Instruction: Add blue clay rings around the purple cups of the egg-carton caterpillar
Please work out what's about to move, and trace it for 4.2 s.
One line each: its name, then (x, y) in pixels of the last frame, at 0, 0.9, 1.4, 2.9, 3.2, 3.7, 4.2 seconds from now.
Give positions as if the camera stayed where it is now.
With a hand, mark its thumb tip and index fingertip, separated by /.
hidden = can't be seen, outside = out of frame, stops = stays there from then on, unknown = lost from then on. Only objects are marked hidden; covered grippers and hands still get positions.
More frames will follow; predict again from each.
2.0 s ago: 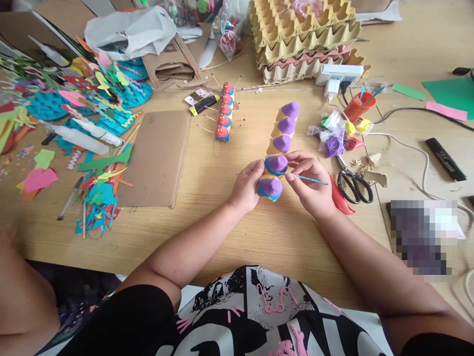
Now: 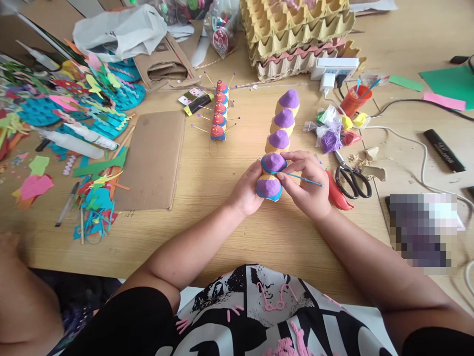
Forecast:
left hand: (263, 154)/(274, 161) (261, 153)/(275, 160) (261, 155)/(274, 160) (263, 156)/(279, 151) (263, 155)/(278, 155) (265, 155)/(279, 157) (265, 156)/(276, 148)

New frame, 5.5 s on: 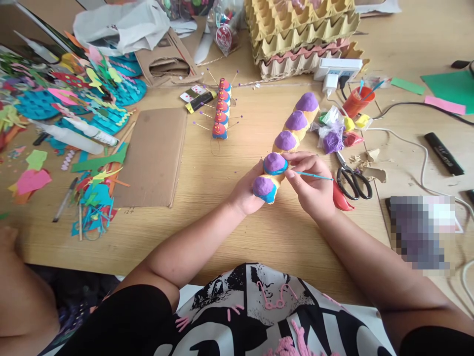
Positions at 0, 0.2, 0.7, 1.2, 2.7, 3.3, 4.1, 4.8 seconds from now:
left hand: (268, 154)/(280, 149) (268, 155)/(281, 149) (265, 156)/(280, 150) (267, 158)/(279, 157) (267, 156)/(279, 151) (262, 155)/(278, 150) (263, 156)/(281, 154) (265, 152)/(274, 159)

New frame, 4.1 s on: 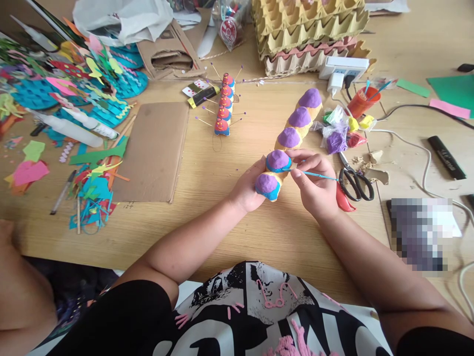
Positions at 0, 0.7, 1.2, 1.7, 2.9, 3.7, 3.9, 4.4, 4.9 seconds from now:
left hand: (267, 154)/(285, 152) (268, 150)/(277, 158) (270, 153)/(275, 164) (267, 153)/(279, 158) (267, 149)/(272, 162) (268, 149)/(273, 163) (267, 149)/(277, 160) stops
right hand: (290, 170)/(298, 174) (285, 173)/(292, 175) (285, 172)/(291, 176) stops

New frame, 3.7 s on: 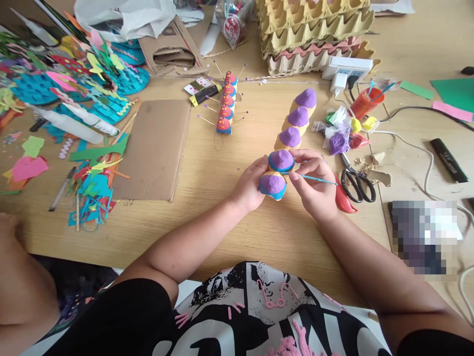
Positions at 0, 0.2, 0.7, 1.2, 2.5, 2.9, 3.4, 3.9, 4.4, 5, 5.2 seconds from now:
thin blue sculpting stick: (315, 179) (316, 181) (315, 180) (314, 181) (320, 171) (302, 167) hidden hidden hidden hidden hidden
right hand: (288, 174)/(293, 178) (288, 175)/(293, 180) (288, 174)/(293, 178) (287, 175)/(292, 179) (314, 162)/(309, 169) (291, 166)/(291, 168) (298, 161)/(286, 170) (296, 164)/(287, 171) (298, 162)/(286, 168) (297, 164)/(290, 169) (297, 166)/(290, 171)

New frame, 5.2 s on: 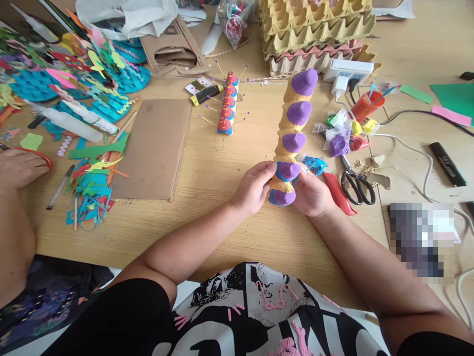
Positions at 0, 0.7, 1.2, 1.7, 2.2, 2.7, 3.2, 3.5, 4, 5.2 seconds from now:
left hand: (278, 157)/(277, 173) (276, 158)/(281, 172) (272, 153)/(283, 166) (269, 150)/(281, 163) (269, 150)/(281, 162) (270, 149)/(281, 165) (271, 150)/(281, 164) (271, 155)/(281, 165) (270, 151)/(282, 164) (274, 152)/(284, 166)
right hand: (298, 167)/(291, 172) (293, 168)/(290, 177) (297, 167)/(292, 175) (290, 173)/(284, 175) (286, 175)/(283, 178) (283, 180)/(284, 183) (276, 182)/(284, 183) (277, 182)/(287, 184) (283, 179)/(283, 179) (295, 170)/(289, 183)

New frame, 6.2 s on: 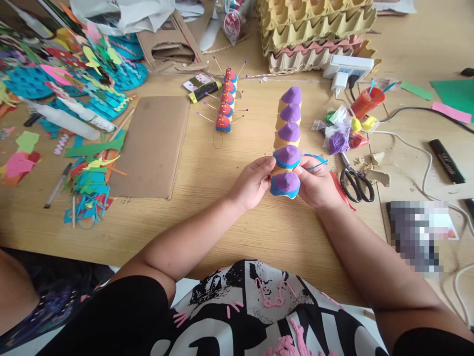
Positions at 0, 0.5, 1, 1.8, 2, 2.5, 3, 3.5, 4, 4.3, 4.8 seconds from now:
yellow egg-carton caterpillar with purple cups: (288, 137) (284, 140) (281, 143) (285, 139) (284, 140) (287, 139) (282, 144) (279, 136) (277, 137) (278, 138) (281, 139)
left hand: (278, 149)/(282, 163) (288, 165)/(284, 172) (288, 168)/(283, 176) (283, 161)/(282, 174) (276, 153)/(282, 170) (282, 162)/(281, 172) (285, 167)/(280, 176) (269, 144)/(280, 157) (265, 140)/(279, 155) (267, 140)/(281, 156) (273, 146)/(280, 159)
right hand: (294, 167)/(291, 166) (297, 168)/(290, 169) (296, 170)/(287, 172) (295, 172)/(291, 170) (294, 173)/(290, 172) (296, 171)/(290, 169) (296, 170)/(290, 171) (300, 159)/(290, 164) (305, 160)/(300, 167) (294, 164)/(293, 169) (287, 173)/(287, 175)

